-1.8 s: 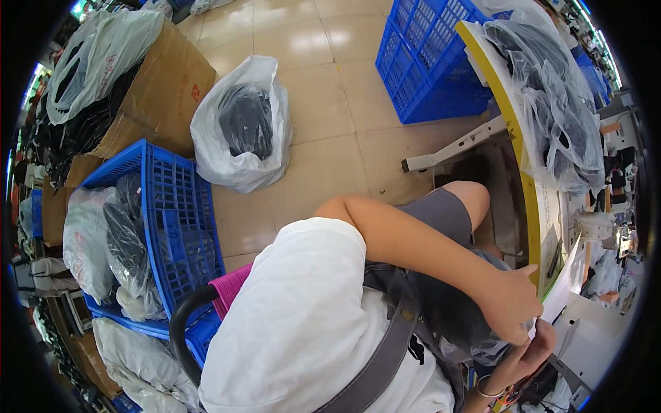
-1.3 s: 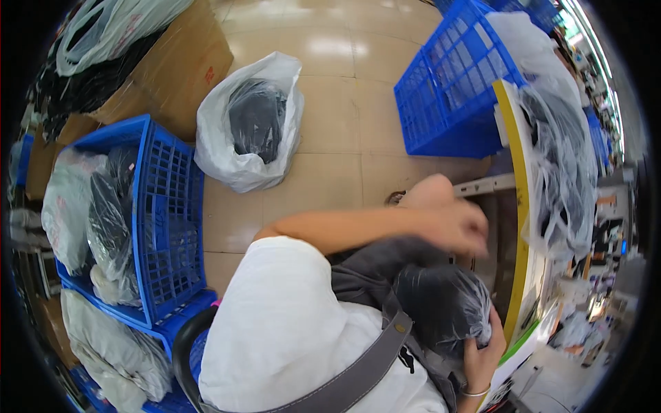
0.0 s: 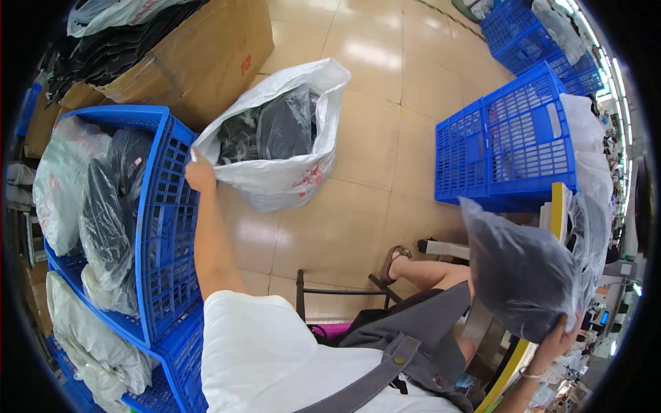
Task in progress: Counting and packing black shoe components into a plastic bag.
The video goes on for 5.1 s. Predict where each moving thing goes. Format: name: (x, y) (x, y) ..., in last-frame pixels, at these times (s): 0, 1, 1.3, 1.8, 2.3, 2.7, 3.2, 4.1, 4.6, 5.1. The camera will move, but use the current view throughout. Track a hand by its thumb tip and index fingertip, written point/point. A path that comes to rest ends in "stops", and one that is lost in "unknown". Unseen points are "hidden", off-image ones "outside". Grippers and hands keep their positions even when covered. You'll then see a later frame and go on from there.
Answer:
clear bag packed with black shoe pieces: (519, 274) (247, 135) (247, 135) (247, 135) hidden hidden hidden hidden hidden hidden
white plastic sack with red print: (277, 145) (281, 147) (283, 144) (295, 140) (378, 229) stops
clear plastic bag with red and blue stickers: hidden hidden hidden hidden (573, 297) (573, 297) (591, 300) (574, 362) (532, 330) (502, 349)
bundle of black shoe uppers: hidden hidden hidden hidden (571, 295) (571, 295) (585, 301) (571, 345) (527, 316) (496, 340)
left hand: (197, 146)/(199, 163) (190, 148)/(196, 160) (189, 162)/(191, 164) (190, 189)/(186, 192) (412, 183)/(415, 158) (565, 300)/(588, 299) unknown
right hand: (566, 316)/(574, 311) (430, 268)/(427, 250) (464, 310)/(464, 300) (456, 337)/(458, 330) (435, 383)/(437, 379) (423, 393)/(426, 389) (420, 403)/(423, 399) (529, 392)/(534, 371) (520, 379)/(520, 366) (544, 358)/(535, 340)

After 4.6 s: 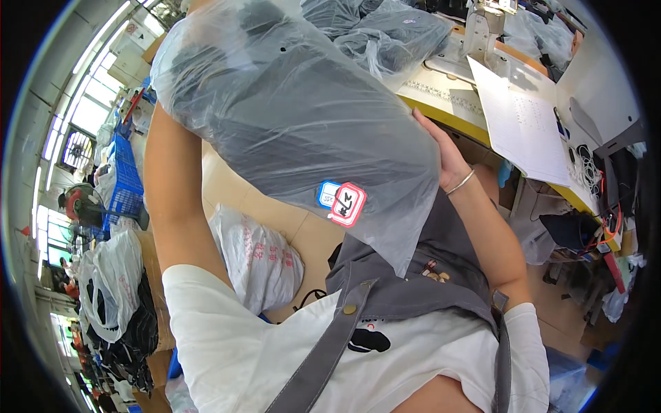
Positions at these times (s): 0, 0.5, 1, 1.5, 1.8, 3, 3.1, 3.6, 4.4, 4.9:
clear plastic bag with red and blue stickers: (305, 134) (312, 174) (387, 204) (383, 196) (403, 200) (405, 215) (406, 209) (420, 202) (432, 220) (425, 223)
bundle of black shoe uppers: (310, 134) (332, 169) (383, 198) (379, 197) (398, 200) (391, 216) (392, 211) (409, 210) (417, 229) (407, 231)
left hand: (194, 47)/(192, 38) (197, 133)/(188, 102) (374, 278)/(390, 271) (430, 238)/(444, 241) (457, 262)/(477, 260) (343, 158)/(349, 168) (339, 154)/(347, 162) (332, 165)/(338, 166) (363, 189)/(366, 179) (322, 172)/(331, 183)
right hand: (418, 111)/(394, 117) (384, 80)/(380, 94) (313, 144)/(313, 131) (429, 225)/(425, 216) (457, 233)/(440, 221) (454, 209)/(458, 180) (457, 206)/(463, 174) (470, 222)/(483, 179) (466, 258)/(488, 212) (469, 258)/(483, 216)

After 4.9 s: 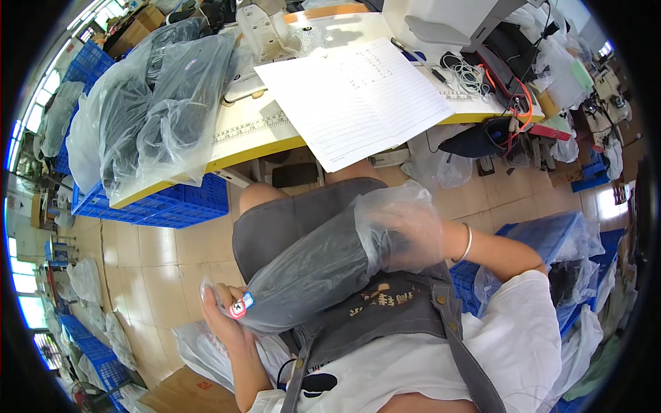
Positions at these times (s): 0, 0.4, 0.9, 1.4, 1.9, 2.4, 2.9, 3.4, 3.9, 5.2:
clear plastic bag with red and blue stickers: (322, 266) (320, 262) (308, 242) (304, 245) (289, 242) (302, 230) (299, 186) (249, 198) stops
bundle of black shoe uppers: (315, 274) (309, 273) (306, 247) (299, 250) (354, 238) (374, 233) (362, 249) (353, 272) (349, 220) (319, 227)
left hand: (204, 290)/(218, 292) (195, 285)/(213, 302) (216, 261)/(231, 250) (194, 270)/(212, 273) (198, 258)/(195, 265) (324, 231)/(313, 198) (284, 165)/(294, 162) (278, 286)/(270, 265) (289, 301)/(290, 283) (275, 261)/(321, 235)
right hand: (390, 262)/(374, 218) (383, 267)/(346, 228) (350, 220)/(330, 182) (379, 257)/(351, 230) (419, 223)/(399, 208) (416, 225)/(403, 203) (403, 295)/(397, 240) (440, 308)/(418, 276) (411, 219)/(398, 195) (392, 240)/(378, 198)

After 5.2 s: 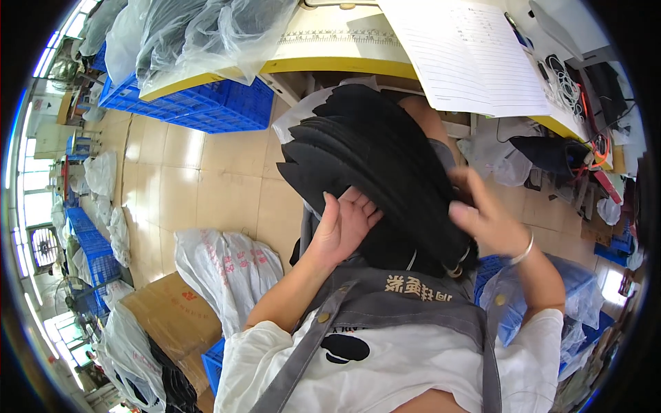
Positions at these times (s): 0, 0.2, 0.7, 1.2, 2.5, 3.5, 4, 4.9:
bundle of black shoe uppers: (377, 170) (385, 160) (367, 202) (341, 226) (310, 238) (347, 154) (269, 210) (273, 218)
left hand: (313, 192)/(372, 180) (334, 184)/(374, 178) (310, 216)/(357, 180) (301, 245)/(351, 181) (317, 318)/(355, 187) (412, 236)/(388, 157) (302, 293)/(325, 161) (296, 194)/(325, 173)
right hand: (450, 216)/(452, 164) (464, 167)/(462, 127) (432, 265)/(443, 183) (400, 304)/(388, 237) (431, 296)/(391, 203) (438, 217)/(430, 132) (325, 309)/(343, 208) (341, 284)/(342, 217)

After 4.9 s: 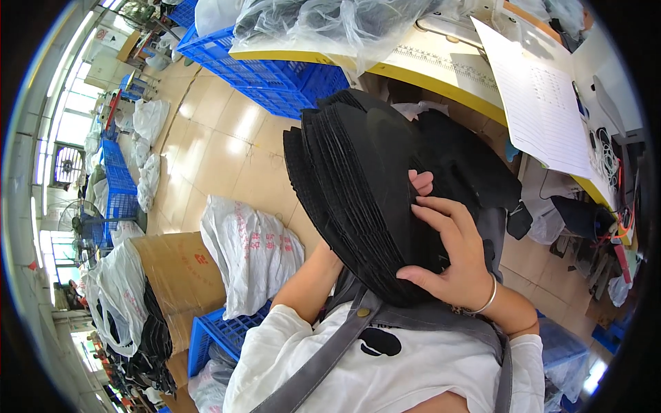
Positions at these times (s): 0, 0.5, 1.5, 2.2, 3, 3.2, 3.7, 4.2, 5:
bundle of black shoe uppers: (356, 196) (363, 198) (395, 196) (390, 188) (383, 189) (381, 189) stops
left hand: (381, 182)/(410, 173) (372, 169)/(411, 164) (332, 151)/(393, 137) (338, 152)/(390, 142) (338, 156)/(374, 145) (340, 155)/(375, 145) (340, 158)/(371, 147) (340, 160)/(370, 149) (352, 156)/(391, 147)
right hand: (401, 272)/(423, 211) (452, 245)/(437, 216) (436, 250)/(446, 181) (453, 233)/(449, 191) (458, 230)/(445, 187) (451, 233)/(443, 196) (449, 231)/(440, 198) (452, 231)/(439, 195) (450, 235)/(439, 189)

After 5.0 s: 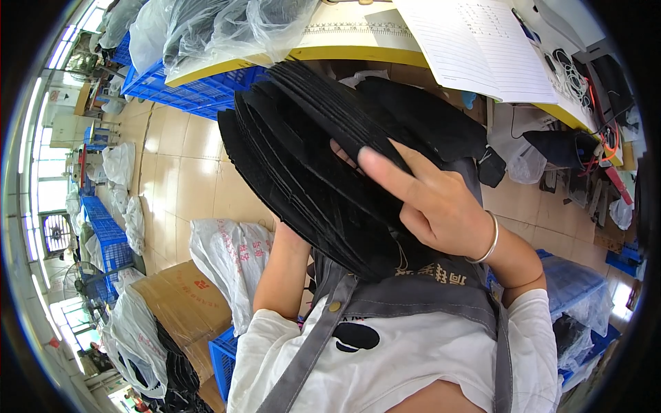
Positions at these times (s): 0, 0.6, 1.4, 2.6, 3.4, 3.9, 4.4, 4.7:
bundle of black shoe uppers: (315, 176) (308, 185) (331, 163) (349, 152) (345, 143) stops
pile of black shoe uppers: (429, 122) (405, 142) (414, 125) (436, 131) stops
white pen with black cap: (552, 66) (552, 66) (552, 66) (551, 62) (590, 96) (579, 76) (528, 19) (518, 19)
left hand: (288, 149)/(327, 128) (280, 150)/(336, 147) (317, 129)/(345, 153) (359, 189)/(365, 130) (357, 166)/(364, 124) (333, 172)/(359, 125) (326, 172)/(344, 126) (324, 171)/(344, 126)
right hand: (401, 203)/(365, 158) (431, 157)/(410, 93) (448, 127)/(445, 80) (551, 70)/(553, 69) (558, 69)/(565, 65) (540, 47)/(530, 43) (487, 11)/(495, 34) (484, 14)/(490, 33)

